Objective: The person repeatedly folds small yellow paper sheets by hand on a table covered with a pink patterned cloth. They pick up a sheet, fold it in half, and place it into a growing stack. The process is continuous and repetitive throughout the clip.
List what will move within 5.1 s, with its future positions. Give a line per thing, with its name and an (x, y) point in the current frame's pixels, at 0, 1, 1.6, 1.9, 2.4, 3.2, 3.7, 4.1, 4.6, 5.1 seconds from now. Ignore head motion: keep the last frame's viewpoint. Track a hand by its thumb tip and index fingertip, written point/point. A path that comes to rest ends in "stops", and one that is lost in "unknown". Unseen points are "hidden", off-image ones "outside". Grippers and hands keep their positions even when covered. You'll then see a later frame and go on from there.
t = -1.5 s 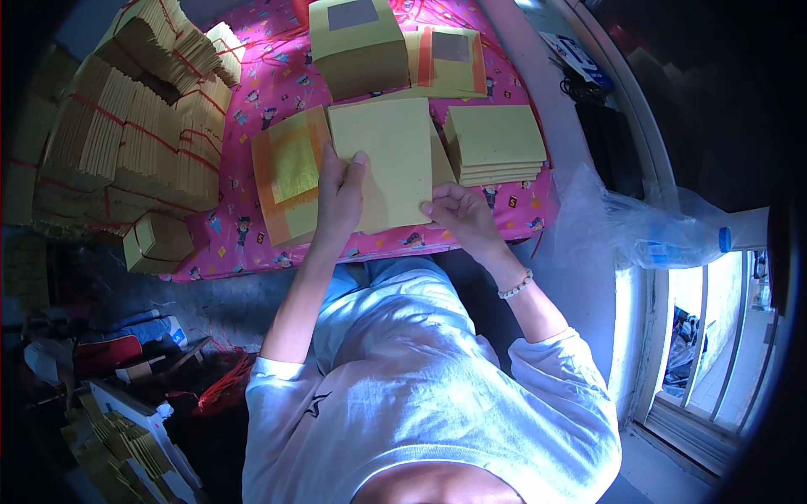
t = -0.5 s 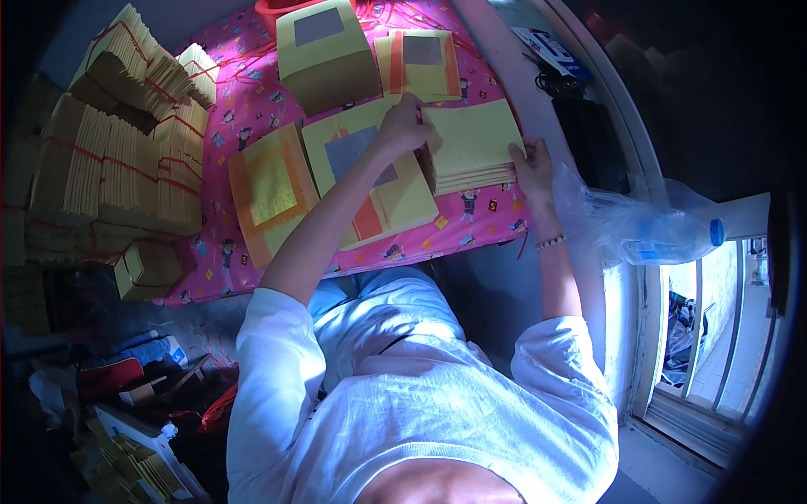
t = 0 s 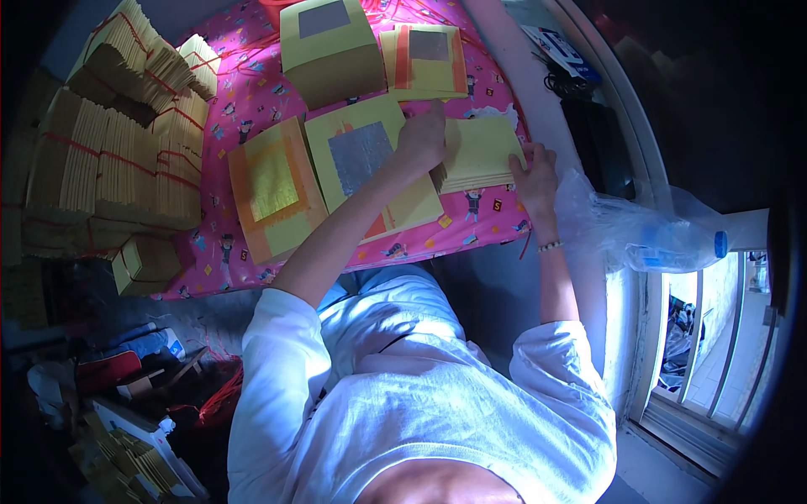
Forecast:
yellow paper sheets with silver foil: (367, 164) (375, 166) (376, 165) (377, 165) (375, 165) (387, 151) (384, 161) (389, 161) (391, 163) (393, 167)
left hand: (439, 139)/(434, 113) (366, 243)/(356, 222) (362, 235)/(357, 232) (362, 233)/(359, 228) (365, 236)/(356, 230) (344, 202)/(342, 184) (343, 187)/(315, 149) (352, 186)/(352, 154) (355, 161)/(361, 152) (357, 167)/(364, 154)
right hand: (517, 157)/(527, 147) (420, 227)/(414, 207) (406, 223)/(402, 216) (405, 220)/(400, 214) (405, 221)/(404, 214) (380, 196)/(402, 119) (366, 206)/(367, 163) (375, 172)/(376, 151) (379, 157)/(378, 145) (379, 168)/(379, 151)

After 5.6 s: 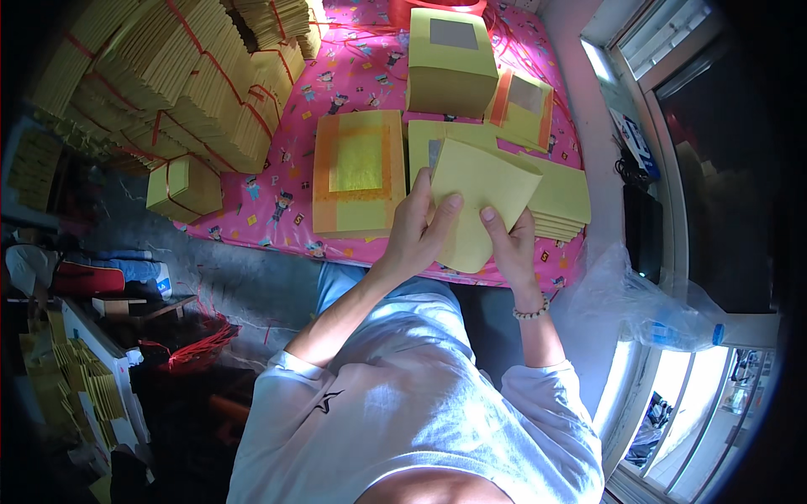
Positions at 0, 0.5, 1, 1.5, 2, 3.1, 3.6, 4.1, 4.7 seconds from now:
yellow paper sheets with silver foil: (479, 199) (468, 194) (462, 186) (471, 190) (468, 205) (449, 215) (443, 204) (438, 196) (467, 225)
left hand: (458, 195)/(452, 177) (456, 178)/(457, 162) (452, 163)/(451, 163) (451, 177)/(448, 166) (445, 190)/(446, 174) (429, 197)/(430, 178) (422, 187)/(422, 170) (415, 179)/(414, 166) (440, 204)/(439, 193)
right hand: (484, 209)/(483, 189) (483, 186)/(475, 175) (482, 164)/(472, 159) (491, 177)/(477, 170) (496, 188)/(485, 177) (458, 230)/(452, 218) (452, 235)/(444, 225) (449, 248)/(445, 245) (496, 211)/(489, 207)

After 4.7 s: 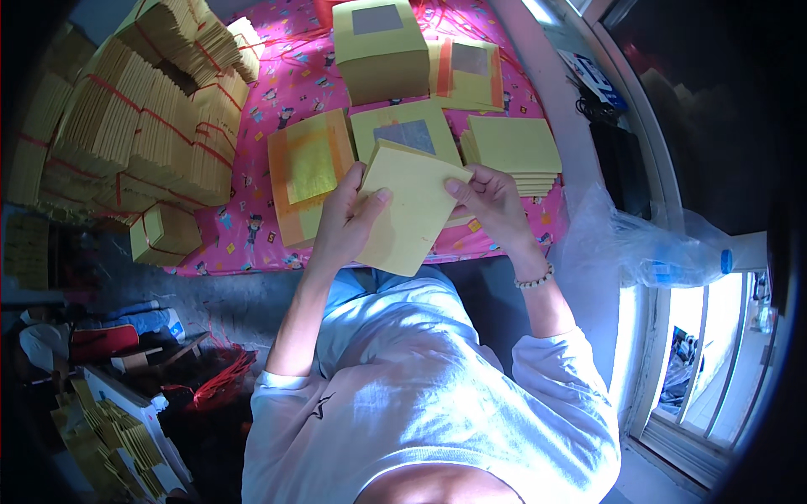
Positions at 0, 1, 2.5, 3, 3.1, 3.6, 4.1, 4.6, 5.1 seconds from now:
yellow paper sheets with silver foil: (410, 205) (530, 135) (512, 151) (507, 143) stops
yellow paper sheets with silver foil: (403, 132) (403, 132) (403, 132) (403, 132) (403, 132) (403, 132) (407, 163) stops
left hand: (388, 191)/(386, 179) (485, 119)/(471, 100) (469, 151)/(471, 121) (410, 229)/(408, 208) (411, 233)/(409, 212) (400, 238)/(400, 215) (397, 229)/(395, 223) (397, 225)/(394, 221) (405, 225)/(403, 210)
right hand: (449, 183)/(442, 180) (554, 152)/(552, 156) (501, 178)/(512, 159) (508, 162)/(514, 148) (510, 159)/(515, 145) (465, 215)/(466, 197) (451, 219)/(451, 213) (450, 217)/(450, 211) (449, 212)/(451, 205)

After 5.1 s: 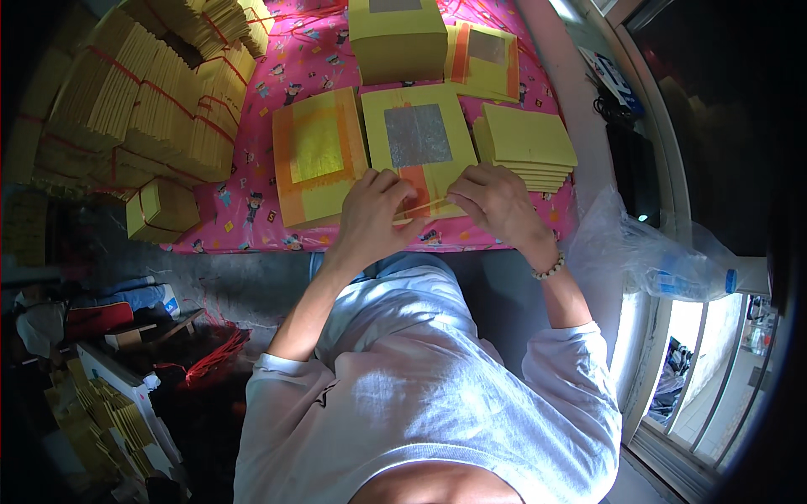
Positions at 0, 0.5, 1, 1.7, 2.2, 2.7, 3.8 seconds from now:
yellow paper sheets with silver foil: (420, 146) (415, 120) (427, 145) (432, 141) (434, 147) (446, 149) (443, 156)
left hand: (412, 212)/(412, 196) (384, 167)/(384, 152) (401, 175)/(394, 144) (414, 139)/(414, 116) (422, 124)/(430, 121) (428, 144)/(426, 115) (425, 148)/(417, 121)
right hand: (459, 201)/(462, 194) (459, 164)/(495, 117) (419, 195)/(431, 129) (432, 153)/(440, 127) (453, 128)/(441, 126) (445, 164)/(450, 137) (444, 158)/(443, 143)

